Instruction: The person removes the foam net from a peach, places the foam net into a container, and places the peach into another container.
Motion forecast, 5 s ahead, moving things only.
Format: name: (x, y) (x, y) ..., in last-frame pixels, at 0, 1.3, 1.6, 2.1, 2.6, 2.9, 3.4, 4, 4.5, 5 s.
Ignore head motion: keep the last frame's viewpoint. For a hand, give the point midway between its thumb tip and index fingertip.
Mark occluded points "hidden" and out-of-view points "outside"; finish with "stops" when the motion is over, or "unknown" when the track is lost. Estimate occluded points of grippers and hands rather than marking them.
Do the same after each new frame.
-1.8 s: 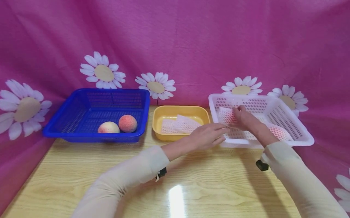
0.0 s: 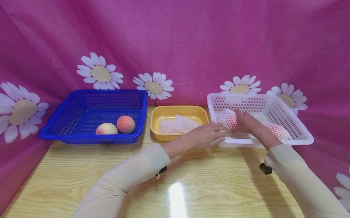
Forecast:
pink-red peach: (231, 121) (232, 108) (231, 106) (228, 105) (226, 105) (223, 105) (217, 105) (206, 109) (194, 114) (189, 124)
white foam net sleeve: (229, 119) (229, 107) (228, 106) (226, 104) (224, 104) (220, 104) (214, 105) (203, 109) (192, 113) (187, 124)
left hand: (226, 136) (226, 137) (225, 137) (226, 137) (224, 135) (219, 133) (208, 129) (191, 122) (180, 124) (176, 130)
right hand: (232, 120) (233, 110) (232, 109) (229, 107) (227, 106) (224, 106) (219, 107) (208, 110) (196, 114) (191, 123)

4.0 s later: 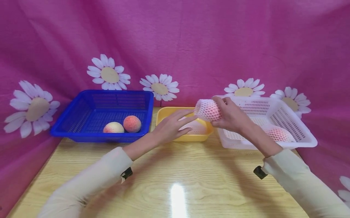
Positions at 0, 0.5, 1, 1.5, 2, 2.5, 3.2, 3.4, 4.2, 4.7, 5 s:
pink-red peach: (211, 110) (199, 114) (194, 124) (193, 133) (191, 140) (189, 146) (187, 150) (186, 149) (187, 147) stops
white foam net sleeve: (208, 110) (197, 114) (192, 124) (190, 133) (189, 140) (187, 146) stops
left hand: (196, 123) (185, 124) (181, 130) (179, 135) (179, 139) (176, 143) (176, 149) (174, 150) (167, 150) (159, 151) (156, 151)
right hand: (213, 111) (201, 115) (196, 124) (195, 132) (194, 138) (192, 144) (190, 148) (190, 147) (199, 146) (206, 147) (210, 149)

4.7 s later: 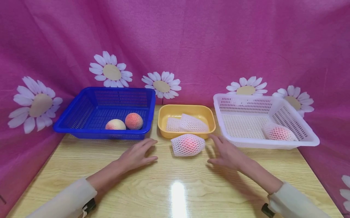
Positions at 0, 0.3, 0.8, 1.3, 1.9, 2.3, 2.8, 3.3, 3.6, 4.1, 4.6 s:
pink-red peach: (189, 145) (189, 145) (189, 145) (189, 145) (187, 145) (187, 146) (189, 144) (192, 135) (192, 130) (191, 127) (188, 124)
white foam net sleeve: (187, 145) (187, 145) (187, 145) (187, 145) (184, 146) (184, 147) (186, 144) (189, 135) (189, 130) (188, 126) (184, 124)
left hand: (160, 149) (158, 149) (164, 148) (170, 146) (175, 146) (175, 141) (175, 134) (175, 128) (178, 127) (180, 126) (184, 124)
right hand: (208, 145) (212, 148) (203, 144) (194, 144) (187, 145) (188, 145) (191, 142) (194, 135) (195, 130) (194, 126) (192, 123)

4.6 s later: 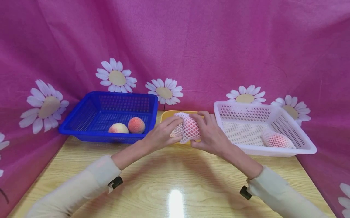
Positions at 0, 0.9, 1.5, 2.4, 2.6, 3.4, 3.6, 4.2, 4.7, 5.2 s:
pink-red peach: (189, 128) (184, 130) (173, 126) (158, 122) (156, 120) (147, 116) (143, 115) (134, 113) (130, 111) (128, 111)
white foam net sleeve: (186, 128) (184, 129) (188, 126) (192, 114) (192, 120) (189, 128) (188, 128) (187, 128) (184, 127) (195, 127)
left hand: (185, 128) (183, 130) (175, 127) (160, 123) (159, 122) (150, 117) (147, 116) (138, 114) (134, 113) (132, 111)
right hand: (193, 127) (188, 129) (197, 125) (202, 116) (202, 119) (190, 130) (191, 129) (193, 129) (188, 123) (170, 126)

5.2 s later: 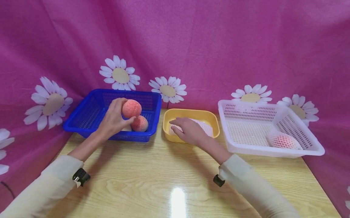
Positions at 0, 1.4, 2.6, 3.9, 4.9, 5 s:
pink-red peach: (131, 109) (129, 109) (129, 111) (130, 114) stops
right hand: (173, 124) (149, 130) stops

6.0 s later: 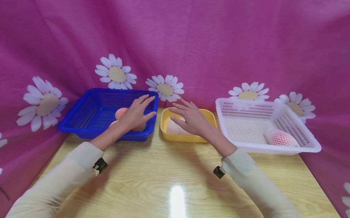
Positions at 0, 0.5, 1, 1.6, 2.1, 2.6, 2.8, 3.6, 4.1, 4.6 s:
left hand: (158, 105) (171, 109) (182, 117) (198, 121) (209, 125) (218, 129) (221, 129) (231, 134) (235, 135) (235, 138)
right hand: (172, 114) (188, 115) (201, 116) (215, 117) (224, 118) (232, 119) (235, 119) (243, 121) (249, 122) (259, 125)

